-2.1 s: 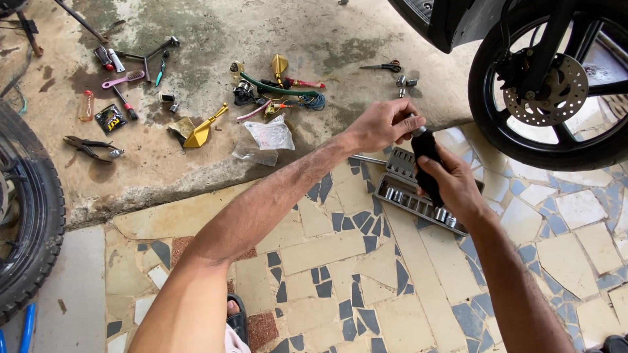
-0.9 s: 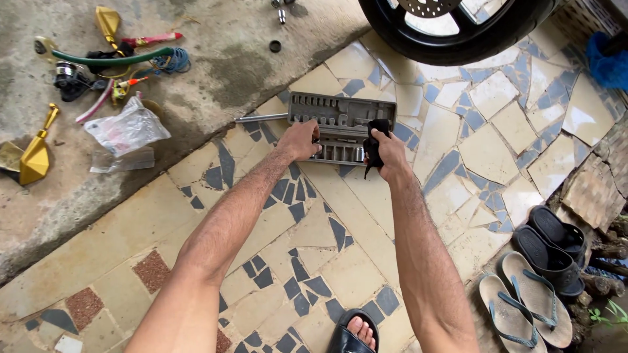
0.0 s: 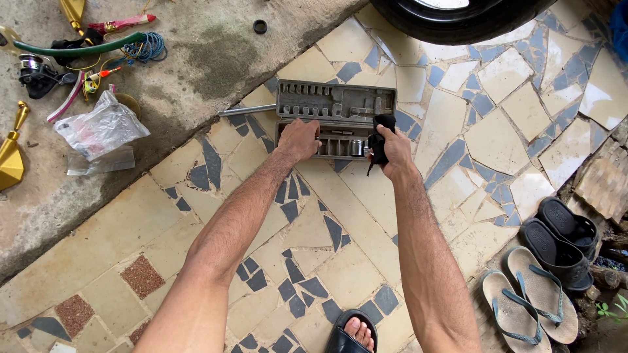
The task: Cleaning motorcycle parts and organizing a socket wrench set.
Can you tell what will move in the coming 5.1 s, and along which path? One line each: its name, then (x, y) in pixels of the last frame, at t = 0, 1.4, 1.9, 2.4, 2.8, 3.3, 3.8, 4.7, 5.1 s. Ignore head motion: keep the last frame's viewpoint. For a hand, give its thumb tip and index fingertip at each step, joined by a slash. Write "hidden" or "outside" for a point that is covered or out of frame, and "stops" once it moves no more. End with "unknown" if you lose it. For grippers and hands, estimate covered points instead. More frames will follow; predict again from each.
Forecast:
grey socket set case: (336, 121) (335, 123) (334, 123) (333, 120) (332, 123) (318, 118) (244, 77) (165, 61) outside
black cleaning cloth: (380, 140) (389, 145) (405, 135) (402, 164) stops
left hand: (320, 142)/(316, 135) (283, 123)/(275, 123) (286, 125)/(275, 124) (284, 124)/(275, 122) (273, 133)/(272, 123) (245, 125)/(249, 113) (160, 94)/(158, 82) (52, 65)/(72, 64) outside
right hand: (377, 125)/(378, 127) (384, 130)/(393, 126) (405, 129)/(410, 128) (385, 124)/(391, 126) (388, 130)/(392, 123) (378, 124)/(381, 115) (314, 68)/(322, 47) (227, 52)/(234, 19) outside

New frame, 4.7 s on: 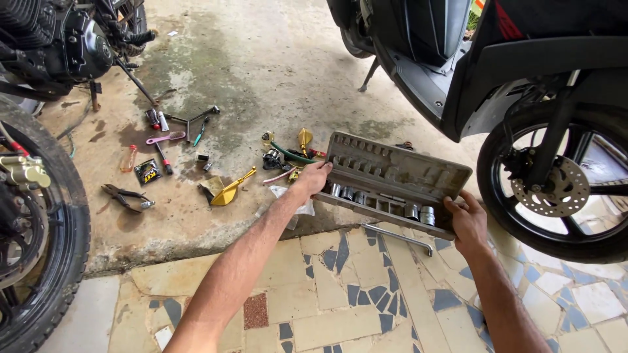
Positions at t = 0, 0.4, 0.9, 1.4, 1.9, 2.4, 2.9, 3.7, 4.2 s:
grey socket set case: (391, 185) (409, 141) outside hidden hidden hidden hidden hidden outside
left hand: (331, 165)/(330, 167) (334, 123)/(333, 128) outside unknown
right hand: (442, 196)/(449, 185) (467, 148)/(474, 141) outside unknown

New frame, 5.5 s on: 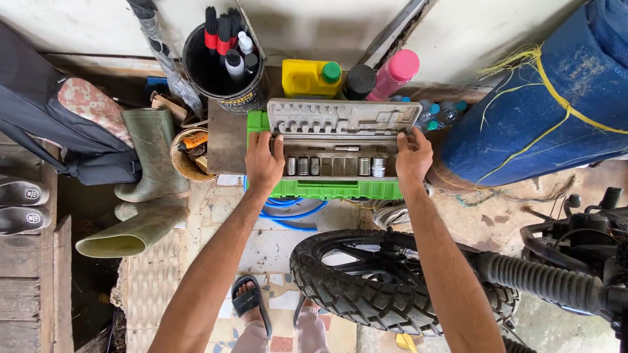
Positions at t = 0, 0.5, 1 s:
right hand: (402, 135)/(411, 127) (403, 129)/(410, 121) (399, 141)/(400, 142)

